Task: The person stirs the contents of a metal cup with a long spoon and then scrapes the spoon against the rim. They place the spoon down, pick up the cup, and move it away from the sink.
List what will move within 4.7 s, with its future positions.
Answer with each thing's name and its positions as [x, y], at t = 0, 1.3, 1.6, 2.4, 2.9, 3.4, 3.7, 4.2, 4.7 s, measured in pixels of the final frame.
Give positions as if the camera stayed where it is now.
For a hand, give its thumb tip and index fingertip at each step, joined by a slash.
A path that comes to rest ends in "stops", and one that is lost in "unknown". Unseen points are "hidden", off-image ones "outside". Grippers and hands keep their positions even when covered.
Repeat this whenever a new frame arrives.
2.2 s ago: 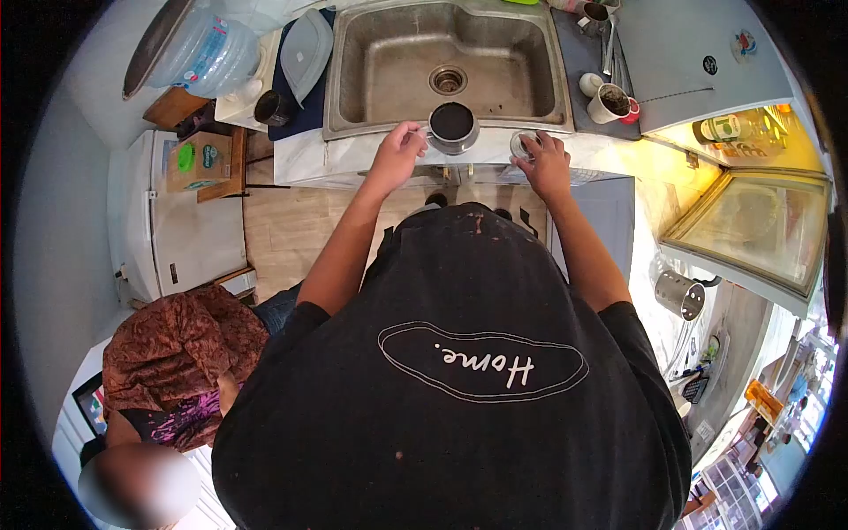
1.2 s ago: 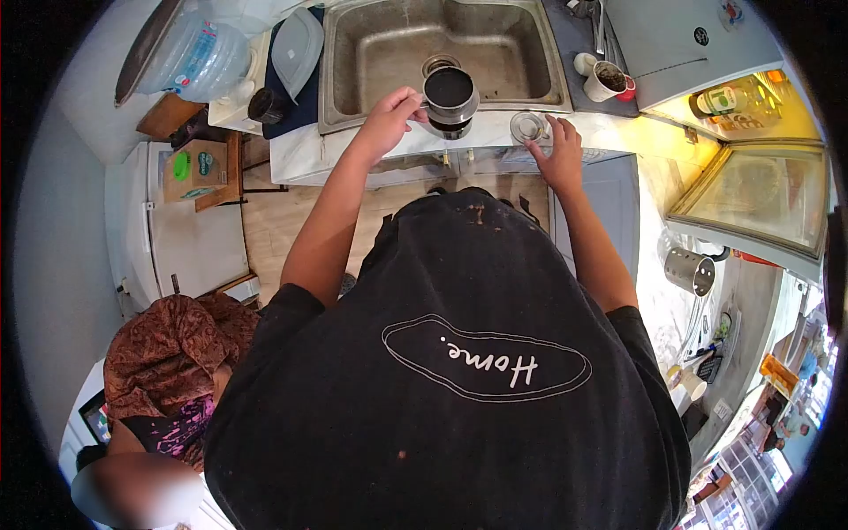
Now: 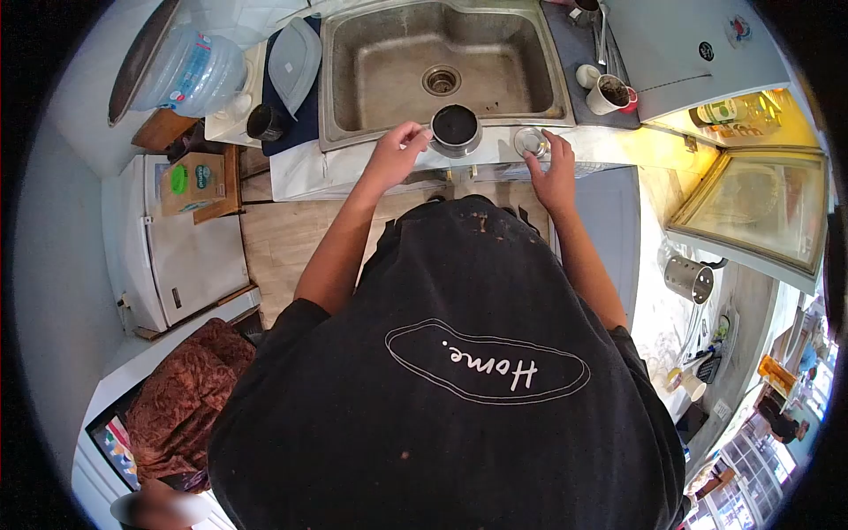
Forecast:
long twisted bar spoon: [662, 83] [663, 87] [686, 108] [674, 138] [578, 129] [510, 153] [501, 159] [492, 158] [502, 162]
left hand: [429, 135]/[427, 138] [574, 135]/[562, 124] [576, 144]/[565, 136] [569, 161]/[560, 149] [422, 154]/[420, 143] [421, 145]/[423, 135] [423, 139]/[427, 142] stops
right hand: [528, 153]/[545, 131] [648, 85]/[643, 88] [667, 96]/[658, 96] [681, 136]/[667, 129] [584, 125]/[558, 123] [504, 143]/[493, 140] [500, 150]/[491, 145] [485, 145]/[477, 140] [498, 153]/[490, 147]

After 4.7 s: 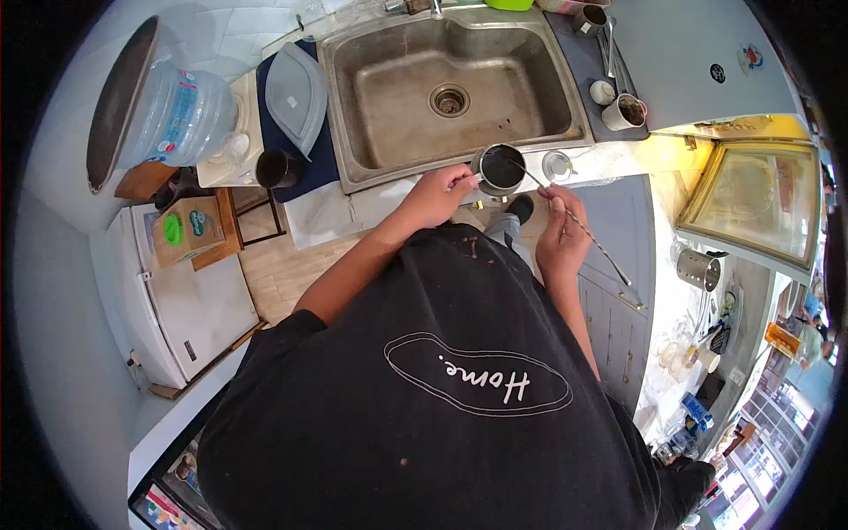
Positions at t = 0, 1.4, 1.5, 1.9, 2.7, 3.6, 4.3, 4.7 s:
long twisted bar spoon: [566, 212] [562, 210] [565, 212] [566, 214] [556, 223] stops
right hand: [555, 199]/[546, 192] [545, 194]/[539, 187] [550, 196]/[545, 188] [551, 200]/[545, 191] [539, 202]/[536, 194] stops

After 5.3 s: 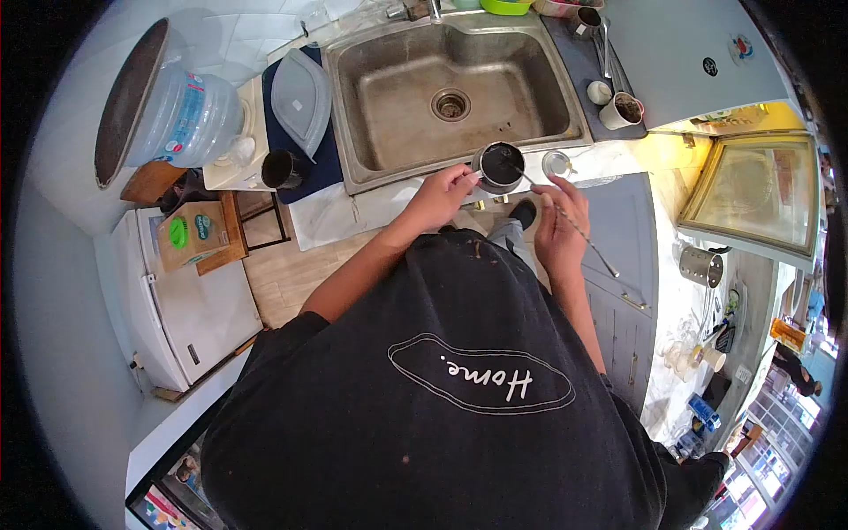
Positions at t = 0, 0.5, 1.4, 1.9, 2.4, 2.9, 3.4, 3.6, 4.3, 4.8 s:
long twisted bar spoon: [559, 212] [551, 211] [560, 210] [565, 223] [571, 199] [580, 197] [578, 189] [586, 192] [596, 199] [588, 197]
right hand: [544, 195]/[538, 187] [536, 194]/[530, 186] [547, 197]/[542, 187] [548, 201]/[542, 192] [558, 186]/[543, 184] [575, 189]/[555, 188] [572, 180]/[556, 177] [579, 180]/[562, 178] [586, 185]/[571, 185] [586, 187]/[569, 189]

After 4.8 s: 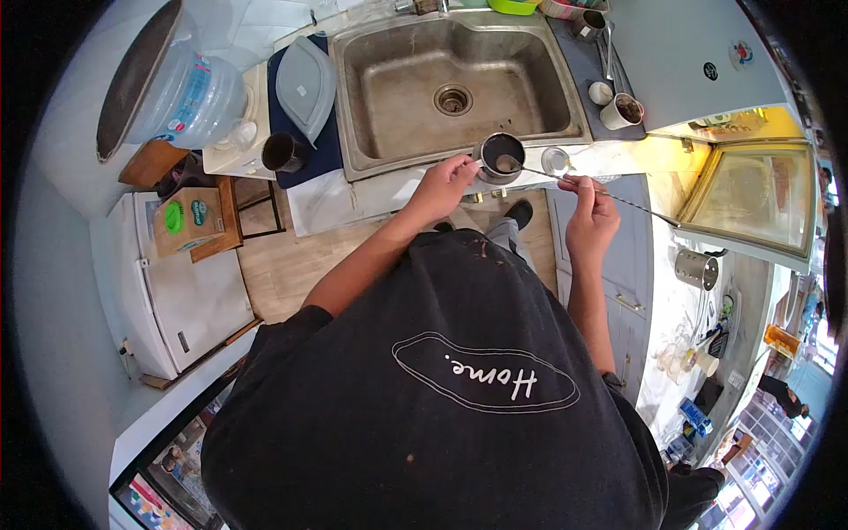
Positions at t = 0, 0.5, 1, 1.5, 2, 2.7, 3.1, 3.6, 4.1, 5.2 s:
long twisted bar spoon: [587, 188] [586, 180] [582, 184] [582, 180] [598, 185] [583, 179] [594, 186] [599, 183] [616, 181] [692, 174]
left hand: [476, 167]/[475, 170] [474, 167]/[475, 170] [475, 167]/[475, 171] [474, 166]/[475, 172] [475, 165]/[475, 168] [477, 164]/[476, 170] [476, 164]/[476, 169] [477, 166]/[476, 169] [462, 165]/[456, 148] [566, 186]/[572, 172]
right hand: [585, 178]/[569, 180] [600, 176]/[584, 177] [583, 177]/[568, 176] [577, 172]/[563, 174] [601, 179]/[584, 179] [592, 173]/[576, 173] [599, 178]/[583, 181] [606, 177]/[590, 175] [629, 179]/[611, 175] [699, 172]/[687, 167]

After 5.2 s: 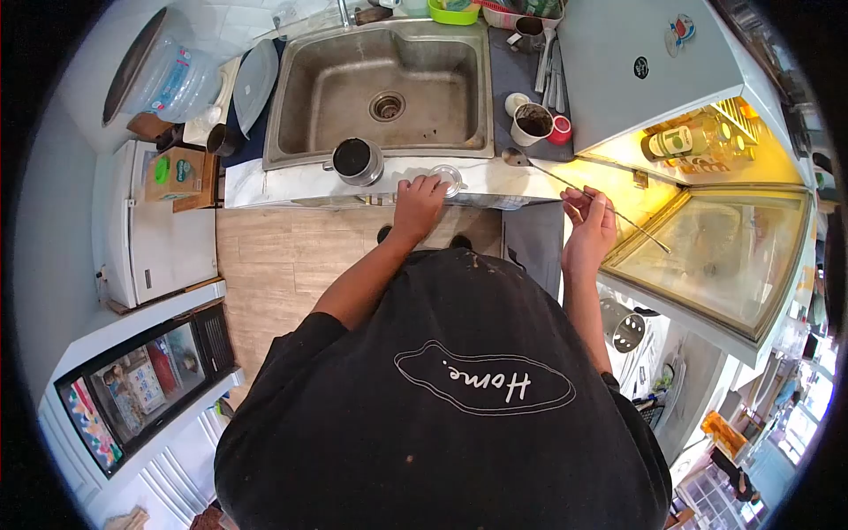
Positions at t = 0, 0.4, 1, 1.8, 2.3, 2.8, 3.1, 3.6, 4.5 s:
long twisted bar spoon: [591, 197] [590, 193] [562, 174] [414, 147] [370, 174] [371, 179] [375, 174] [378, 176] [392, 164]
left hand: [440, 199]/[448, 184] [437, 171]/[434, 164] [417, 197]/[411, 190] [317, 180]/[313, 167] [320, 172]/[326, 161] [328, 164]/[329, 164] stops
right hand: [602, 196]/[586, 189] [601, 190]/[586, 184] [572, 171]/[556, 166] [397, 140]/[398, 149] [357, 162]/[358, 162] [357, 165]/[358, 165] [363, 162]/[363, 162] [368, 163]/[367, 165] [385, 155]/[383, 158]

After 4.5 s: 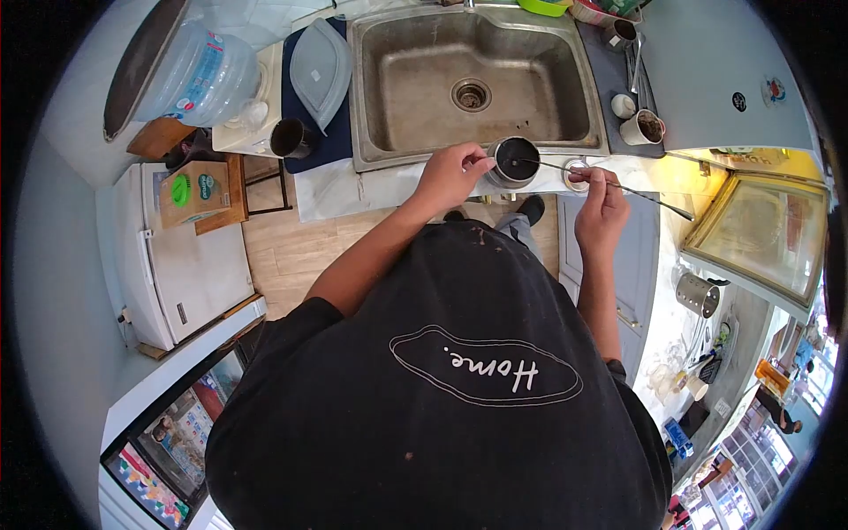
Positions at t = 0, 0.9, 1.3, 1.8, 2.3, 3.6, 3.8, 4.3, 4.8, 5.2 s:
long twisted bar spoon: [600, 180] [603, 165] [598, 162] [592, 171] [591, 168] [593, 192] [592, 195] [597, 197] [614, 203] [640, 212]
round metal filter press disc: hidden hidden hidden hidden hidden [518, 158] [519, 159] [525, 152] [543, 152] [586, 167]
left hand: [491, 165]/[482, 162] [493, 164]/[482, 161] [493, 164]/[482, 162] [491, 165]/[485, 164] [492, 164]/[486, 163] [482, 170]/[481, 159] [484, 171]/[482, 159] [485, 175]/[484, 158] [473, 185]/[468, 163] [471, 191]/[462, 170]
right hand: [597, 171]/[581, 171] [597, 155]/[581, 167] [610, 154]/[597, 161] [607, 164]/[592, 167] [605, 160]/[589, 165] [607, 191]/[589, 186] [609, 197]/[591, 191] [616, 202]/[598, 194] [630, 206]/[615, 198] [654, 214]/[641, 207]

